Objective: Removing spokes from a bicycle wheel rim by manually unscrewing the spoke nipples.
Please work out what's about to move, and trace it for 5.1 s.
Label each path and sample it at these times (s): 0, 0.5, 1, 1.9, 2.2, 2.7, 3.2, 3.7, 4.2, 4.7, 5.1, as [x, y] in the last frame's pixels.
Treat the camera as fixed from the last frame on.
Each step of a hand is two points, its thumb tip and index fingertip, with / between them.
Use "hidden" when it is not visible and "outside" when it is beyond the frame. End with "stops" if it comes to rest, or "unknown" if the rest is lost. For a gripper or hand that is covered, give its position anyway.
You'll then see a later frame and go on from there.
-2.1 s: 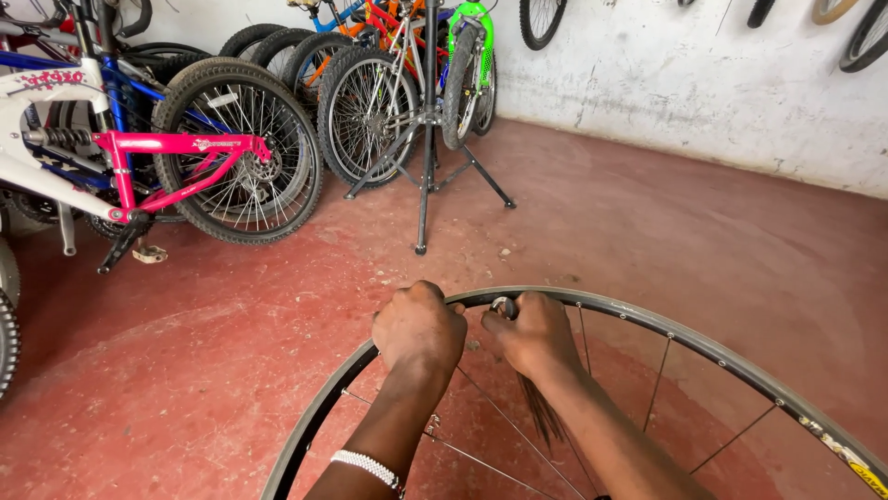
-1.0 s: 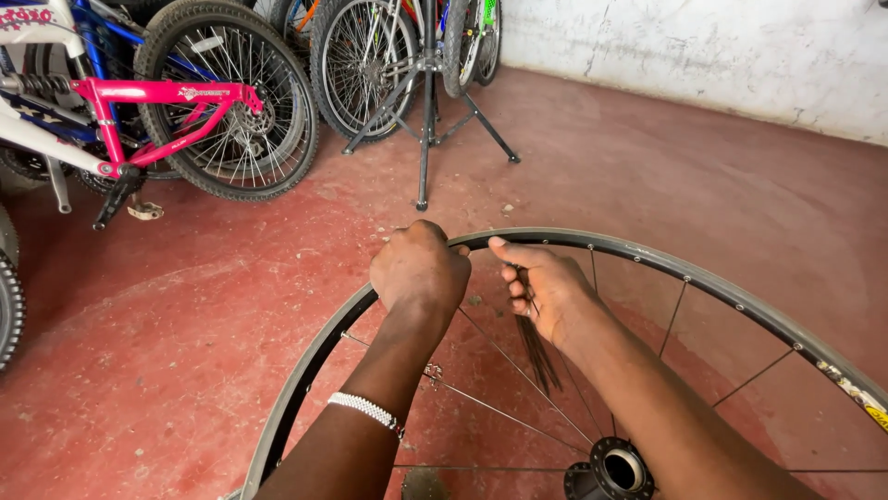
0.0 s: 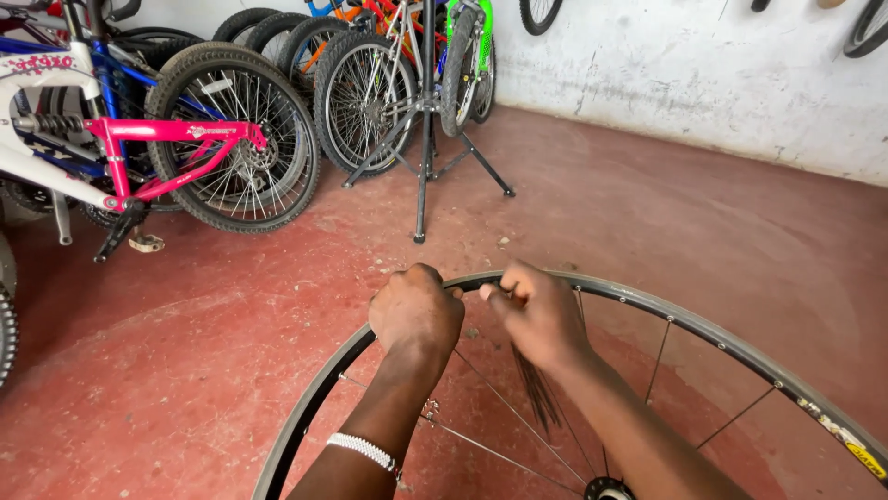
bicycle wheel without tire: [606, 492] [602, 484] [596, 490] [601, 484] [601, 483] [603, 486] [601, 484] [599, 481] [598, 479] [599, 489] [606, 472]
small round spoke wrench: [505, 292] [501, 301] [500, 292] [499, 292] [501, 300] [499, 293] [504, 294] [504, 293] [498, 303] [514, 293] [586, 298]
left hand: [451, 303]/[440, 301] [446, 301]/[437, 300] [448, 302]/[437, 299] [446, 303]/[439, 300] [447, 305]/[437, 302] [450, 304]/[438, 300] [452, 304]/[437, 299] [448, 301]/[437, 297] [448, 302]/[438, 298] [449, 303]/[438, 299] [442, 310]/[411, 320]
right hand: [490, 297]/[503, 299] [485, 282]/[492, 307] [494, 297]/[509, 300] [481, 299]/[494, 306] [494, 275]/[489, 303] [478, 294]/[499, 300] [486, 310]/[505, 301] [487, 299]/[503, 294] [497, 293]/[503, 302] [512, 289]/[512, 292] [587, 295]/[584, 302]

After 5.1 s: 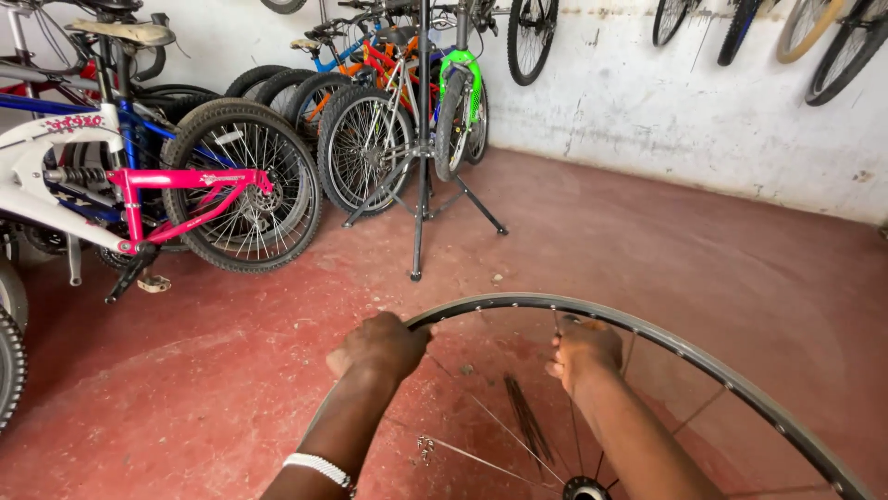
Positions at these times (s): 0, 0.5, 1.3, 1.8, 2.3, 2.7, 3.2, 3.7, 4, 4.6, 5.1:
bicycle wheel without tire: [586, 490] [567, 492] [564, 489] [567, 490] [567, 494] [566, 493] [566, 491] [564, 491] [569, 498] [570, 496] [569, 488]
small round spoke wrench: [568, 324] [529, 305] [526, 311] [505, 323] [504, 327] [505, 325] [502, 324] [503, 321] [503, 320] [508, 313] [508, 320]
left hand: [429, 336]/[401, 347] [418, 326]/[392, 342] [419, 321]/[402, 337] [432, 307]/[399, 339] [434, 310]/[399, 336] [435, 310]/[398, 337] [433, 310]/[399, 339] [432, 314]/[397, 337] [433, 310]/[398, 333] [437, 309]/[398, 330] [424, 308]/[397, 326]
right hand: [568, 320]/[565, 327] [526, 313]/[533, 315] [529, 306]/[524, 318] [517, 308]/[506, 327] [515, 315]/[505, 326] [510, 319]/[504, 326] [509, 321]/[501, 326] [490, 335]/[499, 340] [516, 309]/[510, 322] [490, 321]/[502, 328] [506, 288]/[499, 321]

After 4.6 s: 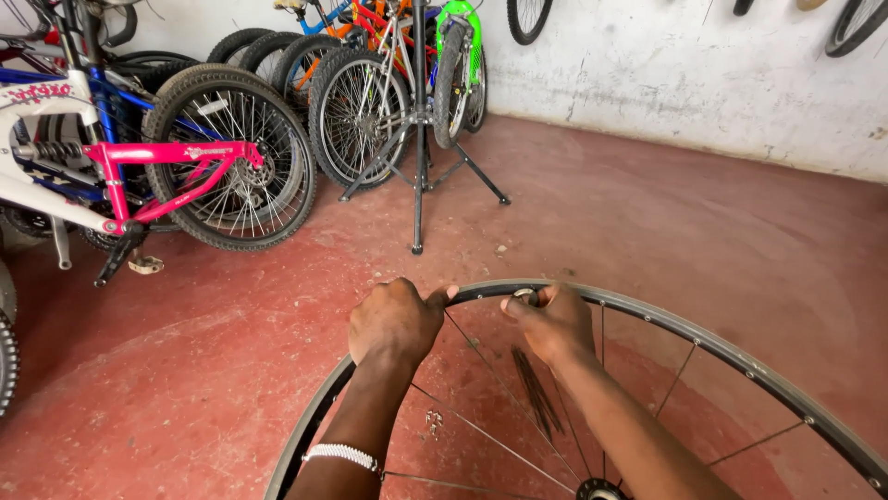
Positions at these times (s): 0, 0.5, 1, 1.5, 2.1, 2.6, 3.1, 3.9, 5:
bicycle wheel without tire: [601, 492] [599, 482] outside outside outside outside [602, 485] outside outside
right hand: [507, 306]/[520, 314] [526, 273]/[518, 307] [527, 277]/[520, 309] [517, 281]/[523, 313] [514, 283]/[523, 311] [515, 286]/[524, 314] [513, 285]/[524, 310] [520, 306]/[536, 306] [539, 284]/[529, 307]

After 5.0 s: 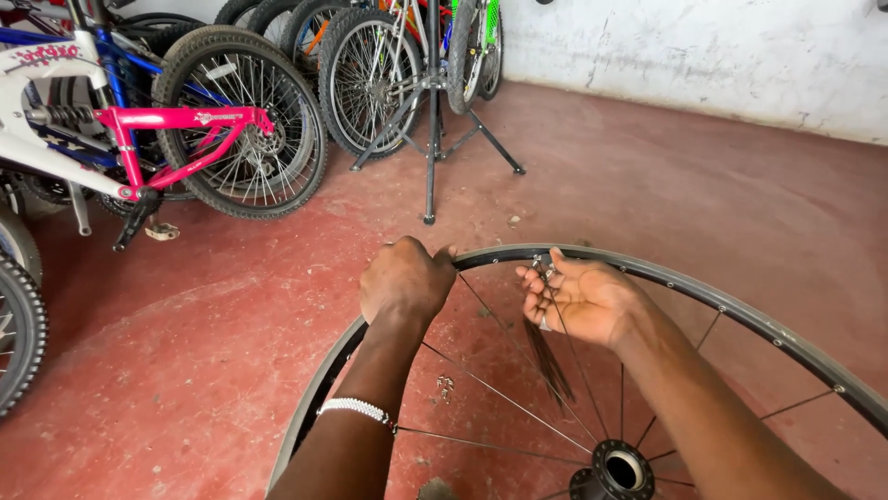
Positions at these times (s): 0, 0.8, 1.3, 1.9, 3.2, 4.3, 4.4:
bicycle wheel without tire: [620, 472] [615, 452] [608, 439] [613, 413] [611, 431] [611, 442] [610, 441]
small round spoke wrench: [544, 264] [544, 264] [534, 262] [579, 227] [474, 287] [471, 277] [476, 274]
left hand: [450, 256]/[421, 273] [450, 257]/[420, 276] [446, 257]/[418, 276] [448, 238]/[419, 273] [446, 251]/[431, 280] [448, 225]/[429, 270] [446, 225]/[427, 269]
right hand: [551, 243]/[540, 268] [522, 263]/[546, 270] [517, 272]/[552, 268] [602, 210]/[557, 227] [483, 278]/[474, 281] [482, 298]/[479, 290] [464, 281]/[460, 289]

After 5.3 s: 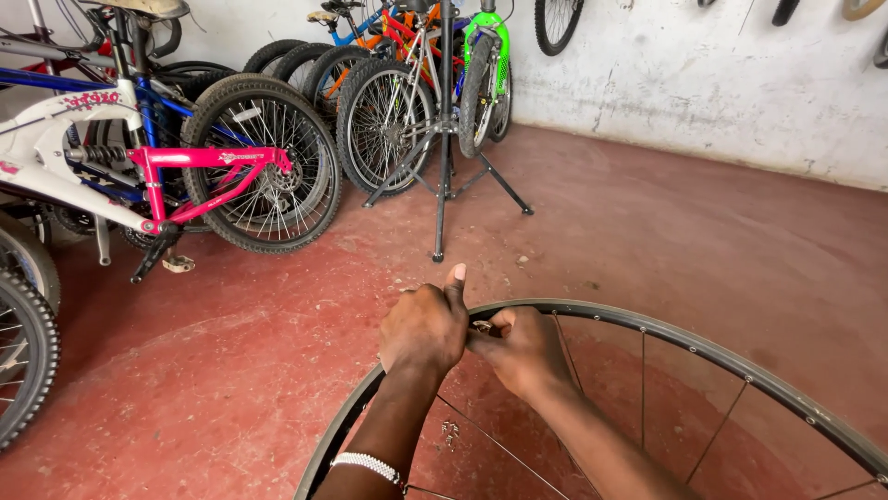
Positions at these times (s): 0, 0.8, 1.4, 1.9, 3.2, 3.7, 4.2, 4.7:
bicycle wheel without tire: [622, 499] [620, 496] [616, 467] [614, 463] outside outside [601, 495] [615, 495]
small round spoke wrench: [484, 328] [484, 323] [501, 336] [584, 331] [531, 327] [523, 323] [516, 323] [530, 305]
left hand: [462, 272]/[440, 317] [458, 269]/[443, 330] [434, 335]/[423, 360] [464, 311]/[437, 330] [483, 307]/[471, 315] [465, 297]/[468, 299] [428, 325]/[397, 352] [438, 301]/[406, 327]
right hand: [463, 341]/[482, 342] [483, 361]/[493, 338] [489, 323]/[491, 333] [585, 316]/[575, 348] [534, 302]/[528, 322] [537, 307]/[528, 319] [526, 307]/[517, 318] [545, 288]/[528, 296]

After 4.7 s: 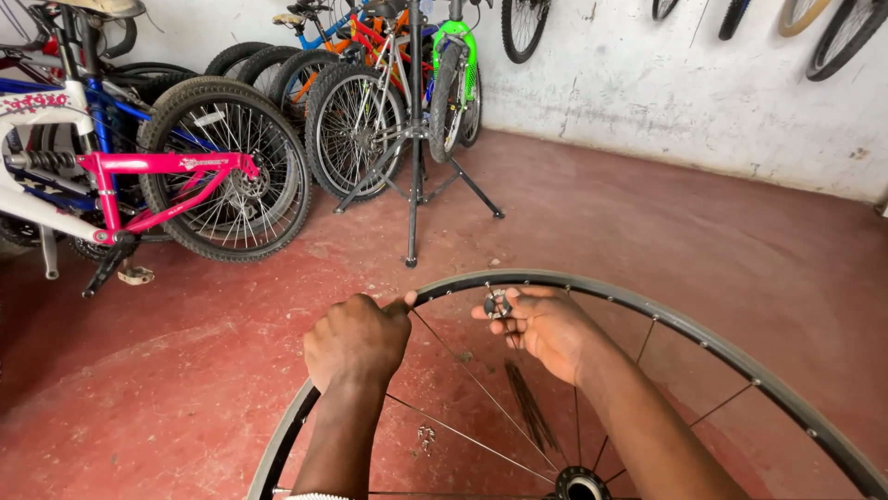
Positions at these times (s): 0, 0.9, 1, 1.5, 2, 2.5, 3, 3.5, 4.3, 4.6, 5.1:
small round spoke wrench: [497, 306] [502, 307] [502, 306] [496, 296] [497, 297] [500, 298] [501, 303] [505, 296] stops
left hand: [405, 304]/[374, 332] [415, 298]/[371, 328] [416, 298]/[372, 328] [414, 296]/[370, 329] [414, 300]/[376, 331] [416, 302]/[378, 333] [421, 304]/[380, 333] [426, 299]/[384, 327] [429, 298]/[388, 323] [427, 298]/[399, 319] [418, 307]/[422, 311]
right hand: [511, 288]/[495, 297] [519, 292]/[498, 299] [519, 291]/[498, 297] [518, 291]/[497, 289] [513, 292]/[501, 295] [493, 317]/[505, 317] [497, 282]/[497, 305] [482, 314]/[499, 302] [500, 276]/[500, 301] [488, 296]/[503, 303] [505, 308]/[510, 297]

